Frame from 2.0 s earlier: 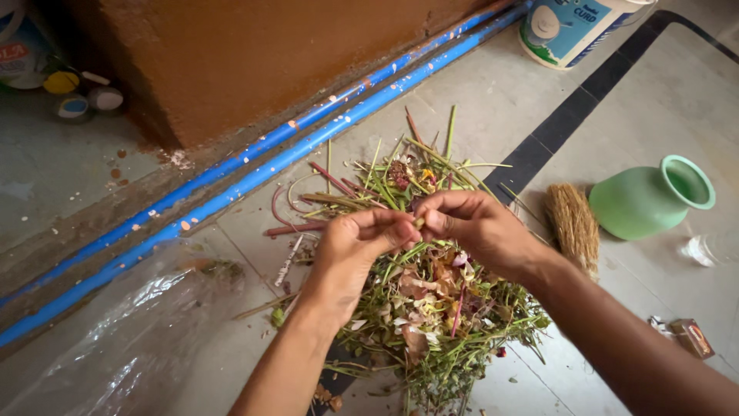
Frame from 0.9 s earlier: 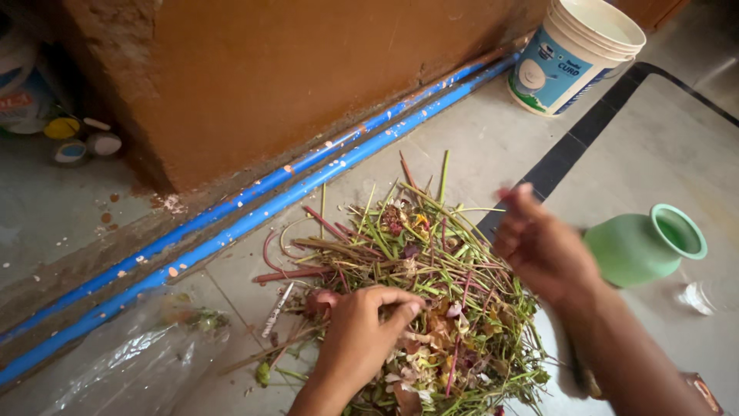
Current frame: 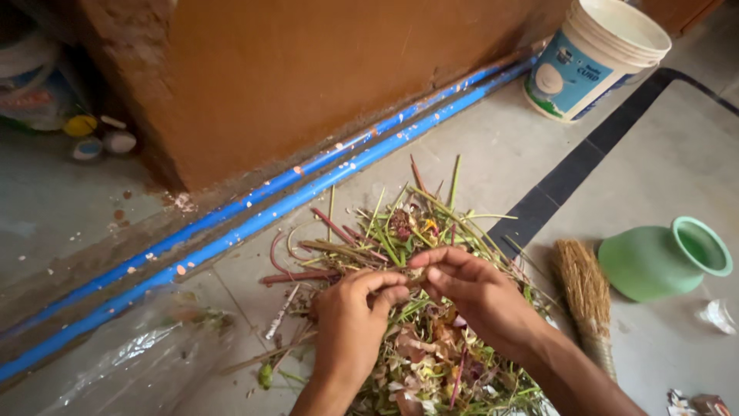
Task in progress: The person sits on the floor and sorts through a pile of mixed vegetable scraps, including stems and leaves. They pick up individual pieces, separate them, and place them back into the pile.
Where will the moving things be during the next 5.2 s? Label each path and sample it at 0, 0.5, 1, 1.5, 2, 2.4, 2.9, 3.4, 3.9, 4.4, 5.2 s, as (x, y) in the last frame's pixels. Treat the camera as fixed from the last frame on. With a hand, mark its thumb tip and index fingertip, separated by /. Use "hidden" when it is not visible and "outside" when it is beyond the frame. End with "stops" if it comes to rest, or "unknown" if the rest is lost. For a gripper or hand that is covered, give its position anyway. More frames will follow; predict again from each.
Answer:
small brownish vegetable scrap: (416, 281) (419, 281) (419, 275) (417, 273) (440, 315) (421, 276) (422, 276) hidden hidden hidden hidden
left hand: (407, 290)/(403, 281) (413, 291)/(407, 279) (417, 292)/(414, 284) (414, 288)/(410, 273) (428, 313)/(430, 300) (414, 281)/(411, 270) (414, 281)/(411, 274) (409, 296)/(405, 281) (403, 327)/(398, 276) (411, 321)/(409, 322) (383, 244)/(364, 236)
right hand: (432, 274)/(418, 269) (440, 247)/(435, 253) (507, 218)/(485, 214) (429, 283)/(420, 272) (453, 309)/(445, 312) (436, 263)/(425, 275) (506, 211)/(492, 220) (491, 265)/(486, 264) (478, 334)/(475, 274) (499, 290)/(485, 283) (454, 278)/(441, 252)

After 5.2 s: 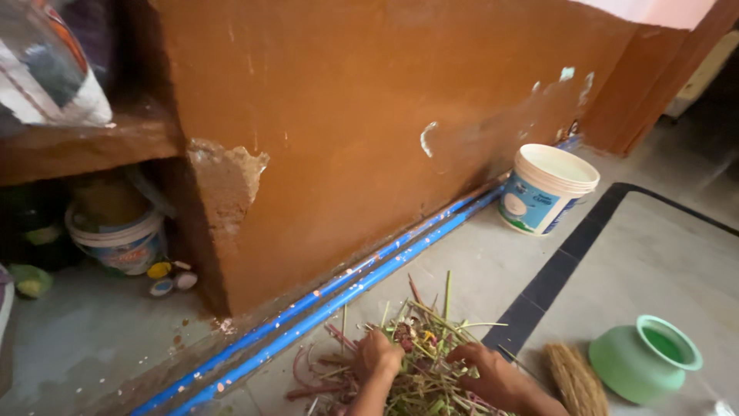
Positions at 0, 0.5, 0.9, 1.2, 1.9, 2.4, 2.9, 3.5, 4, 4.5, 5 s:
long green vegetable stem: (418, 328) (456, 319) (554, 301) outside outside (571, 392) (493, 386) outside outside outside (525, 400)
left hand: (401, 351)/(385, 344) (429, 320)/(434, 315) (510, 282)/(513, 272) (626, 230)/(609, 233) unknown
right hand: (465, 381)/(451, 356) (492, 373)/(492, 327) (585, 330)/(579, 316) outside unknown

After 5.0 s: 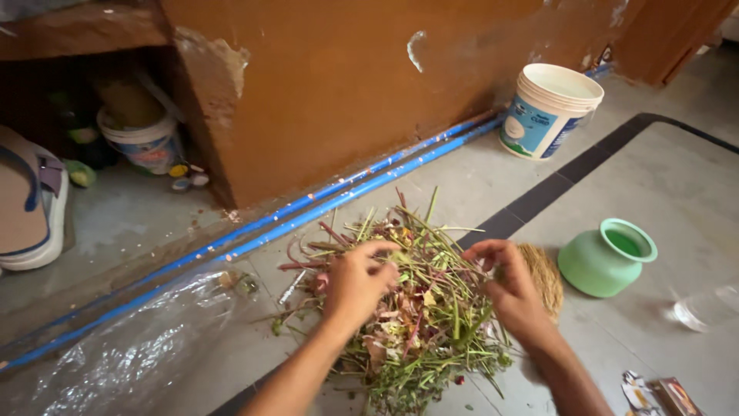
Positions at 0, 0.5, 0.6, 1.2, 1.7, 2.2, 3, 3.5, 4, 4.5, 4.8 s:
long green vegetable stem: (468, 266) (523, 256) (507, 266) (455, 287) (454, 282) (441, 289) (459, 280) (435, 292) (442, 294) (464, 302) (453, 290)
left hand: (393, 265)/(395, 249) (410, 274)/(409, 268) (419, 278)/(418, 273) (429, 284)/(428, 286) (437, 279)/(438, 280) (426, 285)/(432, 285) (421, 279)/(416, 279) (423, 288)/(423, 288) (426, 294)/(423, 293) (390, 275)/(392, 277) (410, 272)/(408, 278)
right hand: (478, 278)/(473, 255) (529, 244)/(543, 205) (493, 261)/(501, 226) (445, 288)/(439, 282) (453, 282)/(442, 272) (443, 291)/(437, 279) (468, 279)/(464, 270) (435, 303)/(438, 292) (438, 303)/(440, 294) (478, 276)/(475, 272) (455, 287)/(457, 278)

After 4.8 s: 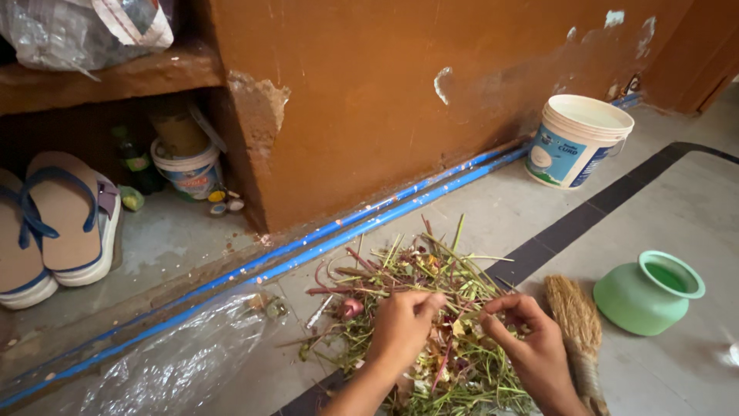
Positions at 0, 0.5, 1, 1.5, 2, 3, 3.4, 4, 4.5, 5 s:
long green vegetable stem: (485, 324) (474, 321) (472, 322) (484, 315) (469, 320) (589, 298) (530, 309) (479, 313) (478, 312) (505, 287)
left hand: (440, 303)/(438, 309) (463, 327)/(463, 320) (463, 327)/(463, 321) (432, 307)/(435, 298) (467, 329)/(456, 316) (470, 332)/(450, 284) (466, 315)/(464, 312) (469, 312)/(476, 305) (468, 310)/(469, 304) (459, 316)/(464, 309)
right hand: (487, 321)/(489, 312) (481, 324)/(477, 313) (481, 322)/(482, 329) (480, 317)/(475, 319) (477, 320)/(472, 315) (664, 295)/(618, 282) (634, 286)/(596, 290) (487, 325)/(485, 316) (492, 321)/(493, 310) (514, 302)/(513, 296)

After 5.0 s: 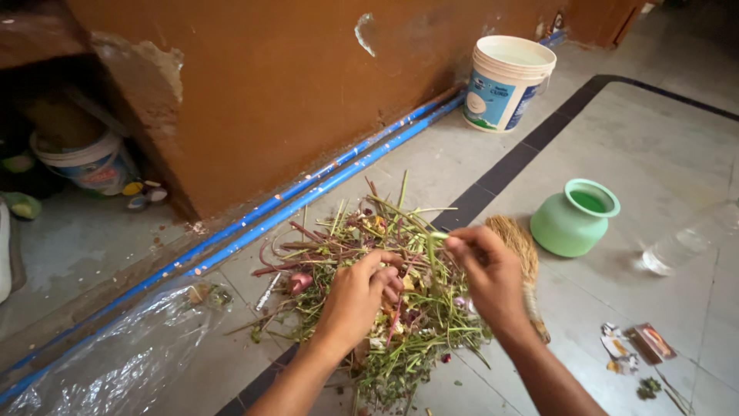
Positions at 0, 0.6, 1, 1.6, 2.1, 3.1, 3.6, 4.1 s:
long green vegetable stem: (436, 236) (406, 261) (368, 262) (406, 268) (377, 282) (412, 271) (365, 263) (373, 278)
left hand: (395, 270)/(401, 263) (402, 286)/(401, 283) (352, 254)/(355, 248) (397, 275)/(397, 272) (376, 268)/(384, 268) (397, 305)/(401, 301) (343, 252)/(355, 249) (380, 286)/(383, 287)
right hand: (445, 249)/(445, 243) (434, 260)/(425, 250) (399, 284)/(393, 274) (411, 277)/(410, 269) (391, 285)/(393, 280) (431, 260)/(434, 259) (391, 289)/(391, 288) (386, 298)/(386, 297)

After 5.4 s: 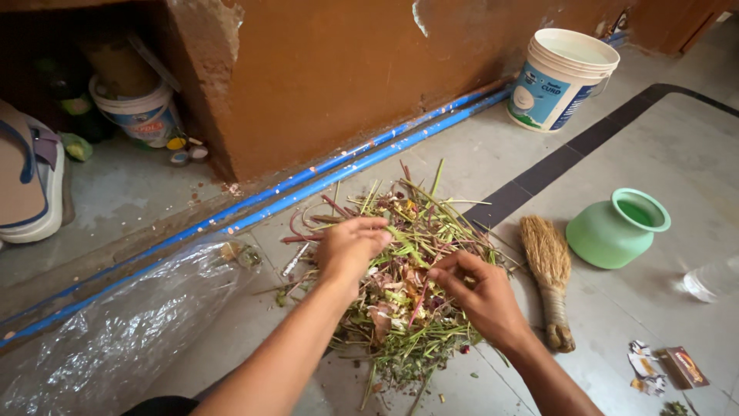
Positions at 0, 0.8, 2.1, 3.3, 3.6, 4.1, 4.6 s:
long green vegetable stem: (402, 242) (407, 257) (441, 254) hidden hidden hidden hidden
left hand: (385, 242)/(385, 227) (387, 238)/(393, 221) (434, 258)/(433, 250) (399, 243)/(402, 234) (401, 231)/(394, 218) (409, 233)/(409, 225) (437, 252)/(440, 243)
right hand: (432, 275)/(434, 276) (431, 277)/(434, 275) (453, 259)/(456, 250) (441, 274)/(443, 264) (422, 280)/(425, 277) (427, 276)/(432, 275) (428, 272)/(438, 261)

